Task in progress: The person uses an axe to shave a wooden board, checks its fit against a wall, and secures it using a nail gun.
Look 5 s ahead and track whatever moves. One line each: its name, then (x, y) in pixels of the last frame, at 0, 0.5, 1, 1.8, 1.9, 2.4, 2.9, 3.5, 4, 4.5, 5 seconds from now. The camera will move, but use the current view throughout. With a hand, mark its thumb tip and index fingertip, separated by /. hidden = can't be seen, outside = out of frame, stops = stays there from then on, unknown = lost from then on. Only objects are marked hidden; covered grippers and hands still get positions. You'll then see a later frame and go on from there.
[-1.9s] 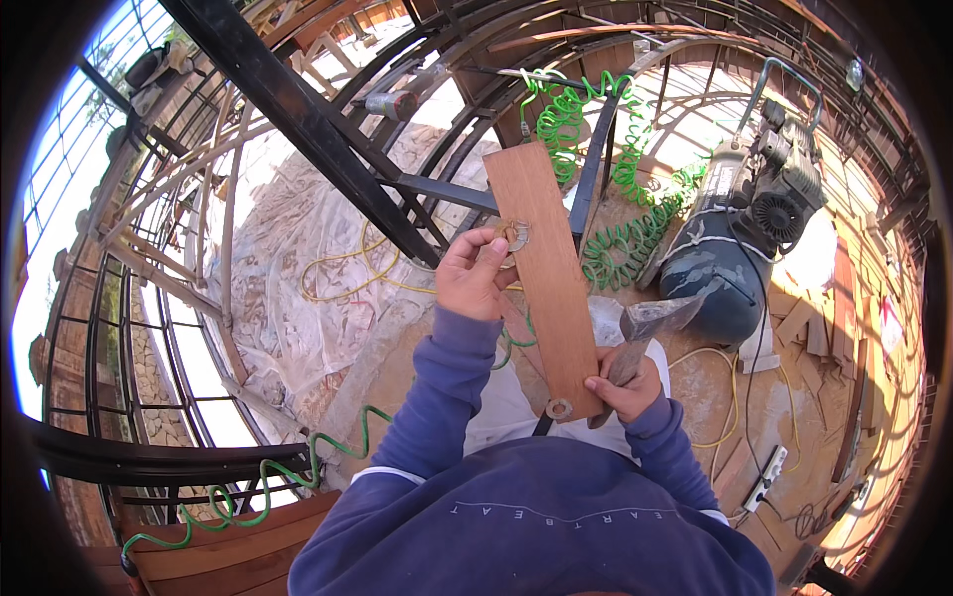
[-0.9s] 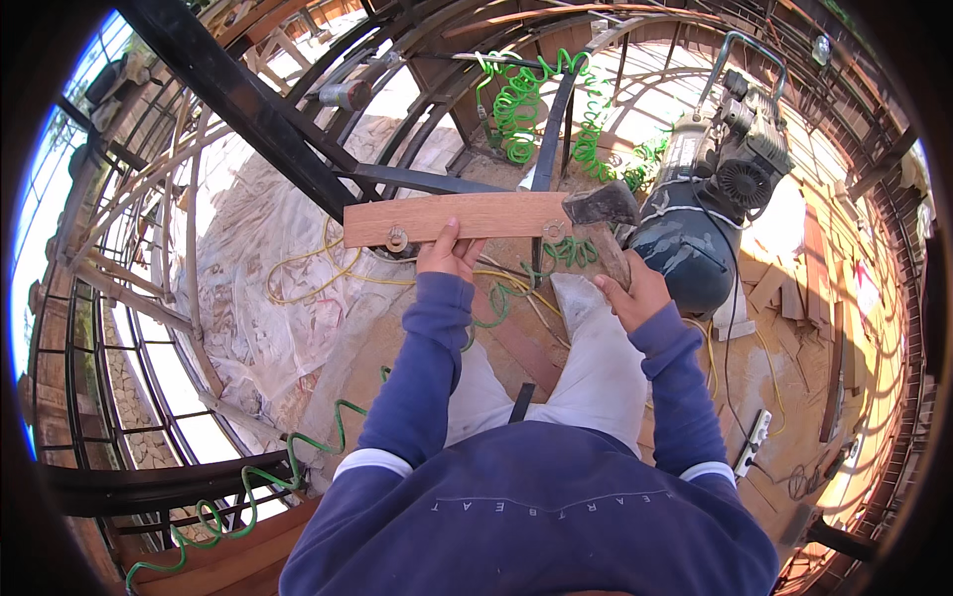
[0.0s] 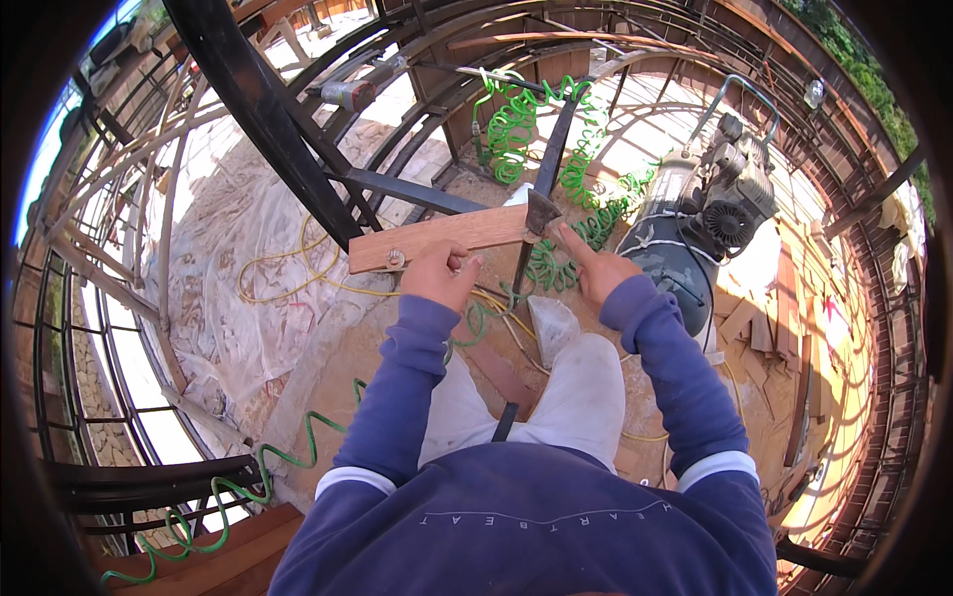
wooden board with metal washers: (442, 238) (473, 242) (483, 248) (480, 245) (483, 243) (483, 245) (481, 251) (480, 244) (486, 242) (479, 240) (478, 239)
axe with wooden handle: (557, 229) (553, 224) (615, 178) (577, 177) (555, 225) (575, 209) (555, 232) (559, 202) (563, 214) (562, 200) (560, 202)
left hand: (480, 269)/(460, 259) (469, 271)/(451, 235) (482, 281)/(456, 255) (481, 281)/(456, 256) (483, 278)/(458, 253) (484, 282)/(458, 258) (484, 279)/(457, 254) (480, 284)/(452, 254) (486, 282)/(461, 251) (477, 277)/(451, 246) (477, 277)/(450, 243)
right hand: (587, 272)/(568, 223) (582, 264)/(572, 217) (602, 208)/(616, 190) (578, 214)/(595, 205) (568, 239)/(583, 225) (577, 252)/(593, 241) (573, 254)/(587, 246) (574, 231)/(587, 221) (581, 229)/(591, 217) (567, 221)/(571, 209) (564, 215)/(577, 208)

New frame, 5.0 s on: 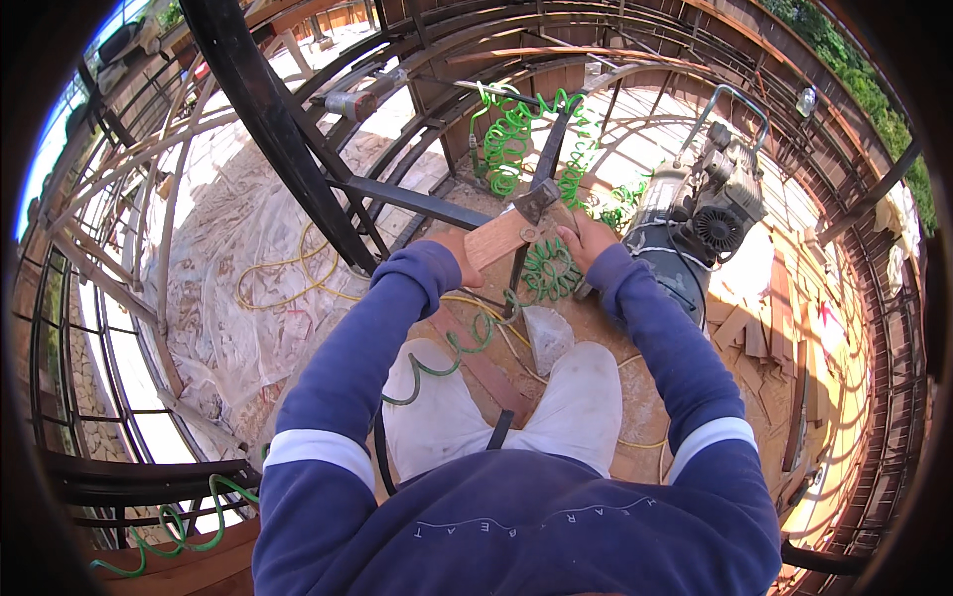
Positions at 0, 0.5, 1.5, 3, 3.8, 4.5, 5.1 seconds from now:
wooden board with metal washers: (478, 247) (476, 250) (477, 246) (503, 281) (502, 282) (523, 147) hidden
axe with wooden handle: (557, 213) (556, 207) (598, 218) (614, 352) (560, 268) (731, 11) hidden
left hand: (476, 284)/(451, 251) (474, 285)/(448, 250) (471, 278)/(449, 242) (504, 319)/(463, 289) (499, 312)/(463, 288) (593, 270)/(423, 204) unknown
right hand: (561, 225)/(574, 219) (558, 221)/(574, 220) (574, 229)/(581, 233) (606, 388)/(617, 363) (557, 288)/(569, 282) (655, 13)/(661, 42) unknown

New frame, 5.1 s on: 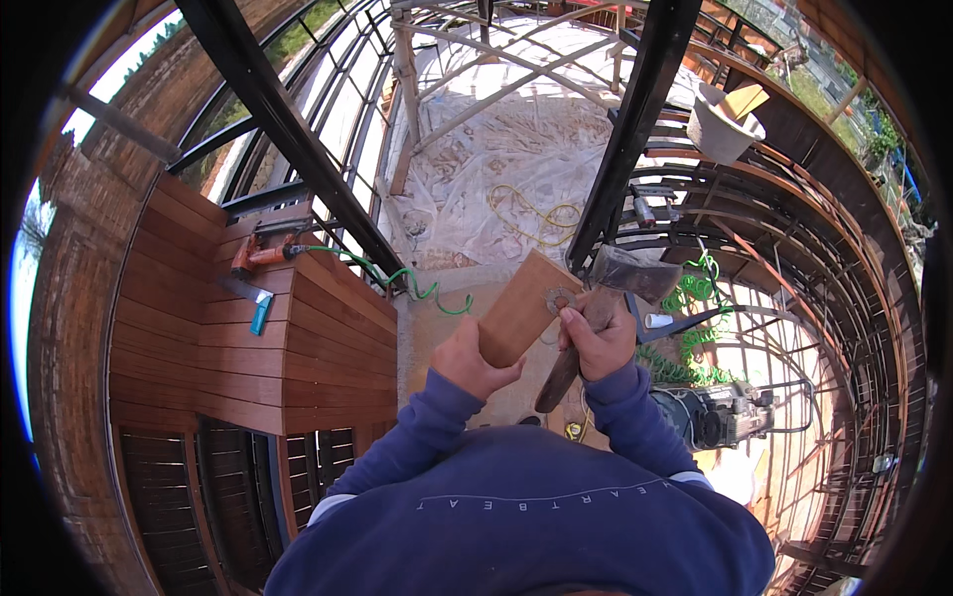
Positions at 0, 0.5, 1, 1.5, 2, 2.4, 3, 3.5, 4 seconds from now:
wooden board with metal washers: (520, 313) (299, 380) (249, 445) (253, 467) (271, 483) (283, 478) (290, 468) (318, 490) (322, 487)
axe with wooden handle: (600, 308) (333, 319) (252, 371) stops
orange pneumatic nail gun: (261, 255) (261, 255) (261, 255) (261, 255) (265, 252) (262, 220) (249, 391) (245, 434) (252, 447)
left hand: (521, 360)/(482, 330) (326, 409)/(290, 407) (275, 458)/(242, 464) (281, 469)/(253, 491) (271, 492)/(267, 461) (303, 479)/(286, 497) (310, 476)/(295, 488) (304, 490)/(317, 472) (305, 487)/(320, 467)
right hand: (568, 308)/(571, 313) (332, 338)/(341, 324) (267, 371)/(254, 360) (242, 302)/(230, 290) (286, 252)/(273, 235) (284, 228)/(274, 208) (272, 392)/(262, 386) (264, 436)/(262, 432) (269, 447)/(269, 439)

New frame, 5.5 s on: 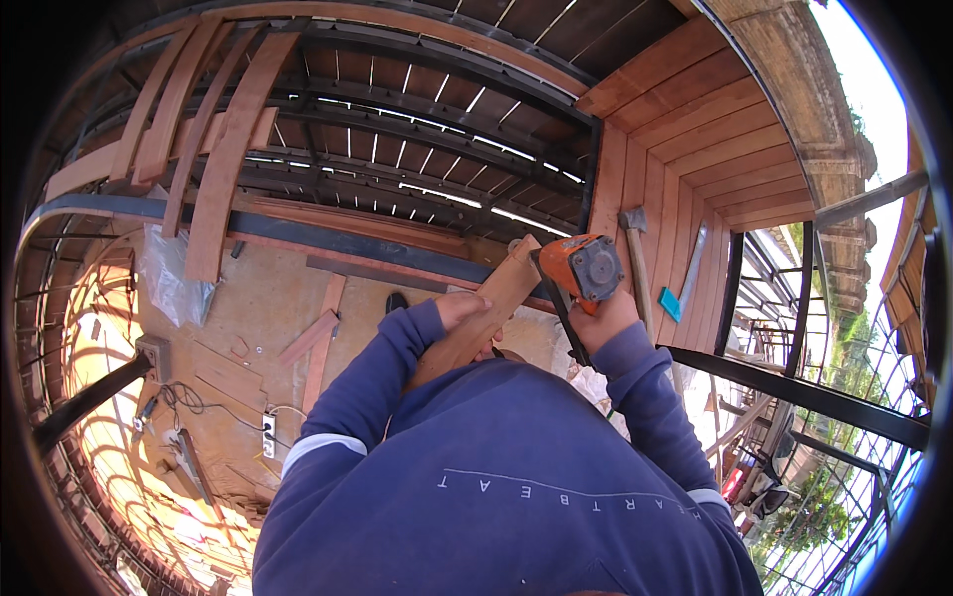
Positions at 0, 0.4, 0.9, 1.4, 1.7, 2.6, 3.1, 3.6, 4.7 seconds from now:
wooden board with metal washers: (479, 313) (519, 292) (520, 295) (480, 315) (481, 316) (482, 318) (526, 300) (518, 291) (479, 319)
orange pneumatic nail gun: (578, 277) (645, 325) (639, 350) (597, 320) (583, 304) (584, 292) (642, 342) (623, 347) (592, 305)
left hand: (489, 302)/(501, 320) (507, 329)/(489, 293) (511, 335)/(490, 287) (493, 296)/(500, 304) (498, 302)/(504, 307) (497, 305)/(505, 315) (511, 336)/(501, 294) (500, 328)/(488, 273) (495, 301)/(504, 306)
right hand: (576, 308)/(580, 294) (626, 340)/(628, 323) (621, 367)/(624, 356) (587, 346)/(588, 328) (573, 331)/(576, 316) (582, 321)/(582, 299) (625, 360)/(628, 342) (607, 370)/(607, 355) (582, 331)/(582, 312)

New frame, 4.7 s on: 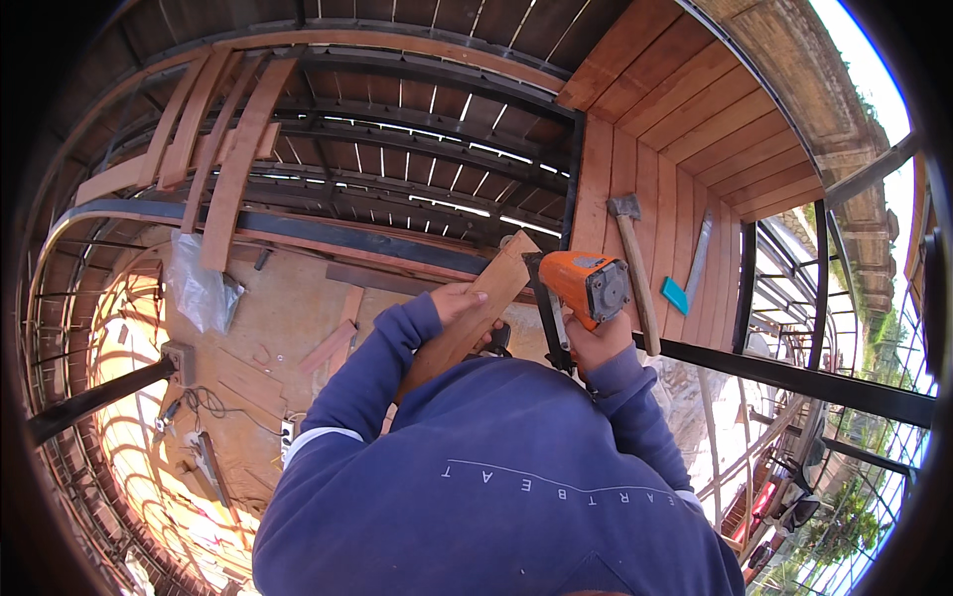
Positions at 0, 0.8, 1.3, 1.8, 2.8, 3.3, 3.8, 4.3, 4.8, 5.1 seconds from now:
wooden board with metal washers: (471, 313) (477, 312) (478, 308) (478, 310) (479, 308) (511, 289) (527, 285) (470, 286) (462, 282) (457, 279)
orange pneumatic nail gun: (579, 292) (571, 275) (572, 275) (572, 278) (576, 273) (709, 322) (730, 309) (715, 280) (721, 300) (721, 300)
left hand: (484, 294)/(497, 300) (489, 299)/(502, 305) (490, 297)/(503, 303) (489, 297)/(503, 303) (489, 296)/(503, 305) (496, 324)/(492, 284) (510, 326)/(507, 264) (478, 323)/(438, 286) (464, 323)/(428, 296) (451, 321)/(422, 286)
right hand: (570, 319)/(570, 301) (570, 304)/(570, 289) (571, 302)/(572, 285) (571, 305)/(570, 288) (573, 302)/(574, 286) (701, 340)/(702, 325) (719, 330)/(733, 313) (707, 299)/(726, 285) (659, 293)/(673, 278) (625, 294)/(639, 275)

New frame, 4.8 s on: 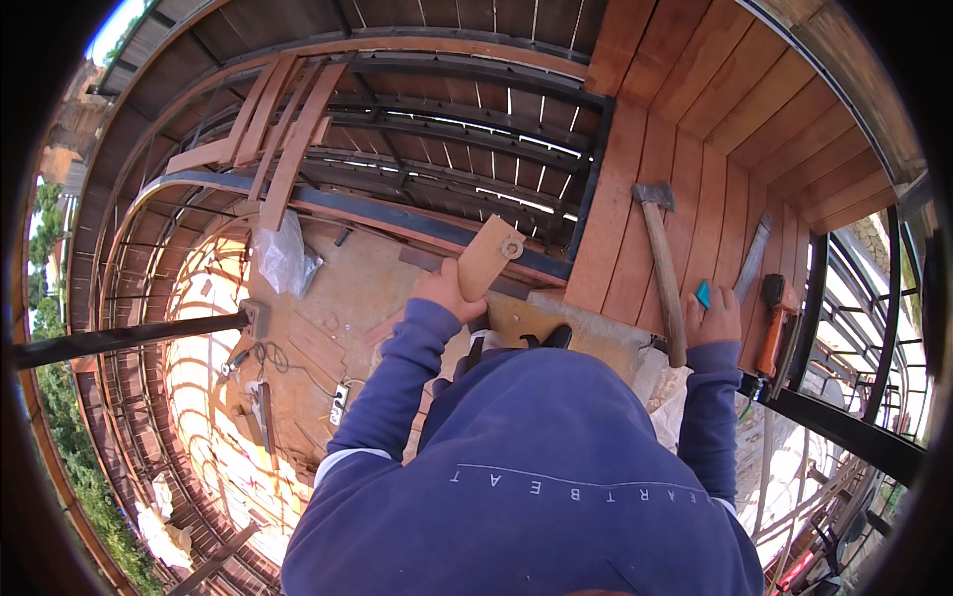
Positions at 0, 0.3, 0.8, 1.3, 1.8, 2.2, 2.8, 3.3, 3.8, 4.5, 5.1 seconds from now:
axe with wooden handle: (663, 258) (660, 242) (570, 254) (555, 234) (553, 238) (547, 244) (540, 244) (542, 243) (558, 272) (527, 272) (524, 264)
left hand: (481, 302)/(450, 272) (467, 297)/(446, 262) (463, 299)/(447, 262) (468, 299)/(449, 260) (465, 296)/(447, 258) (462, 296)/(445, 258) (458, 297)/(442, 254) (457, 296)/(440, 254) (464, 298)/(444, 261) stops
right hand: (698, 299)/(717, 284) (659, 296)/(678, 277) (601, 322)/(615, 288) (597, 295)/(602, 255) (592, 294)/(598, 264) (585, 292)/(594, 269) (592, 284)/(596, 264) (593, 286)/(596, 268) (568, 322)/(579, 297) (530, 325)/(546, 304) (541, 328)/(556, 310)

